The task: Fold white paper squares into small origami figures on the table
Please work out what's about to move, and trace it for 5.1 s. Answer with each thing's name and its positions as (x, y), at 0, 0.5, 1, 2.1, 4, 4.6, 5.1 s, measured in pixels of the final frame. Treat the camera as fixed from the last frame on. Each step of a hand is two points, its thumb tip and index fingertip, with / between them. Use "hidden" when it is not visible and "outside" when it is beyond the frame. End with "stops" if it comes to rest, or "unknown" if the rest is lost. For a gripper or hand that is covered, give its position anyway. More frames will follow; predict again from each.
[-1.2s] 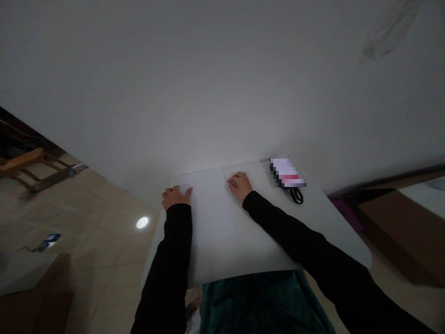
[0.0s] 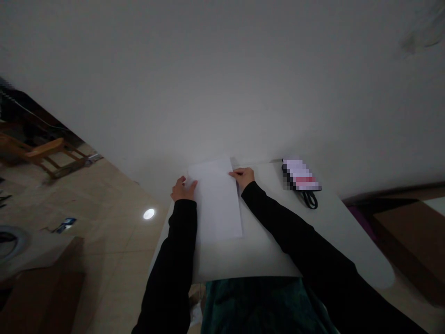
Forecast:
white paper sheet: (216, 199) (225, 175) (235, 171) (241, 134) (218, 207) (228, 157) (231, 162)
left hand: (195, 182)/(184, 177) (203, 178)/(200, 179) (210, 178)/(202, 189) (199, 171)/(210, 176) unknown
right hand: (229, 173)/(230, 174) (251, 147)/(253, 149) (257, 165)/(262, 169) (259, 150)/(265, 157) (249, 190)/(249, 182) (257, 171)/(259, 170) (254, 174)/(254, 177)

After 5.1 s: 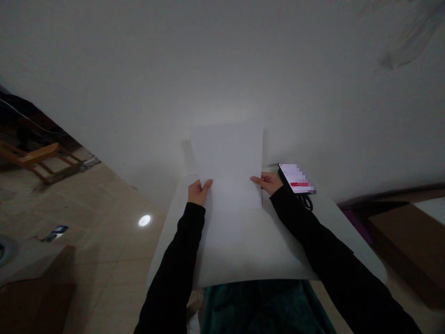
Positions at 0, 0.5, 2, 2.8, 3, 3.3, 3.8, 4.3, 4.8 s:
white paper sheet: (229, 167) (234, 177) (241, 171) (246, 175) (246, 174) (244, 178) (242, 180) stops
left hand: (212, 180)/(210, 184) (214, 187)/(207, 197) (245, 200)/(250, 205) (239, 181)/(233, 171) (235, 180)/(230, 172) (238, 185)/(229, 171) (237, 183)/(225, 171) (235, 182)/(227, 171) (232, 179)/(230, 172)
right hand: (252, 179)/(252, 181) (257, 178)/(259, 183) (265, 168)/(262, 165) (251, 174)/(263, 160) (263, 167)/(260, 164) (249, 174)/(254, 169) (247, 178)/(251, 174) (246, 179)/(250, 175) (244, 180)/(249, 177)

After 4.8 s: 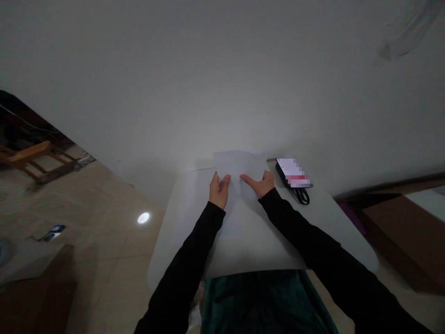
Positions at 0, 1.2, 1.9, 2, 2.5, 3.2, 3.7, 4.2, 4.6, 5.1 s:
white paper sheet: (238, 177) (231, 174) (243, 180) (243, 182) (247, 184) (240, 180) (232, 177) (230, 175) (228, 175) (221, 173)
left hand: (229, 175)/(228, 168) (219, 175)/(216, 173) (229, 179)/(225, 173) (230, 180)/(227, 175) (232, 181)/(230, 176) (224, 178)/(219, 173) (219, 176)/(214, 171) (215, 175)/(211, 172) (214, 176)/(209, 172) (209, 175)/(205, 172)
right hand: (242, 176)/(246, 173) (245, 176)/(247, 173) (257, 167)/(259, 162) (257, 168)/(261, 161) (266, 160)/(270, 157) (254, 168)/(255, 172) (246, 174)/(248, 178) (242, 179)/(244, 183) (241, 182)/(243, 189) (237, 186)/(240, 190)

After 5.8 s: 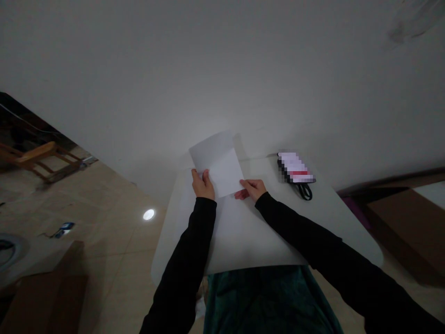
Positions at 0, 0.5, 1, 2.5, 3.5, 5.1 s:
white paper sheet: (218, 166) (216, 165) (225, 166) (227, 166) (228, 166) (222, 175)
left hand: (205, 170)/(200, 168) (205, 169)/(197, 166) (215, 170)/(212, 168) (213, 174)/(214, 168) (215, 172)/(215, 171) (213, 176)/(213, 169)
right hand: (238, 178)/(240, 187) (240, 180)/(239, 186) (249, 171)/(248, 175) (249, 170)/(249, 173) unknown

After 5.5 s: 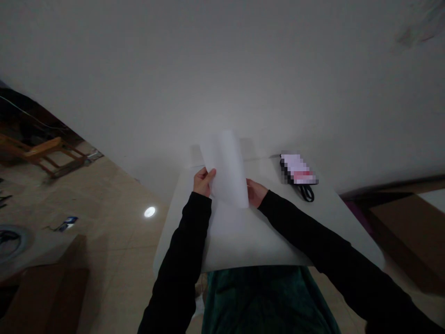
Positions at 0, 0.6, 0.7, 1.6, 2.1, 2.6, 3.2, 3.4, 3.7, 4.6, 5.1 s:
white paper sheet: (227, 171) (237, 171) (234, 178) (233, 184) (232, 193) (238, 199) (260, 226) (259, 227) (245, 214) (245, 209) (241, 200)
left hand: (215, 170)/(214, 167) (220, 168)/(218, 162) (222, 168)/(220, 165) (222, 170)/(221, 172) (216, 168)/(215, 170) (224, 171)/(215, 182) (238, 179)/(239, 174) (241, 182)/(239, 182) (228, 176)/(227, 178) (227, 186)/(222, 188) (222, 180)/(217, 183)
right hand: (243, 176)/(238, 182) (248, 169)/(249, 172) (245, 174)/(247, 173) (240, 177)/(245, 163) (245, 171)/(254, 186) (250, 164)/(250, 173) (240, 180)/(246, 188) (238, 183)/(244, 189) (242, 187)/(244, 191) (255, 202)/(254, 202) (256, 192)/(258, 197)

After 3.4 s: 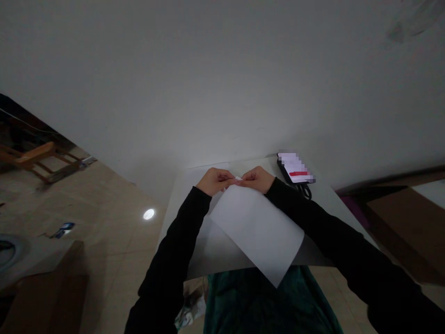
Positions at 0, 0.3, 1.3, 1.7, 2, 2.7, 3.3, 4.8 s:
white paper sheet: (257, 227) (244, 215) (244, 209) (239, 201) (234, 191) (223, 183) (240, 188) (235, 191)
left hand: (238, 183)/(236, 183) (225, 177)/(224, 180) (224, 187)/(220, 189) (219, 181)/(214, 185) (206, 174)/(203, 174) (199, 174)/(197, 174) (237, 192)/(247, 185) (237, 199)/(244, 192)
right hand: (235, 184)/(242, 189) (239, 188)/(241, 191) (253, 202)/(253, 202) (254, 192)/(256, 197) (266, 197)/(258, 187) (256, 192)/(250, 187) (248, 190)/(240, 190) (249, 194)/(242, 196)

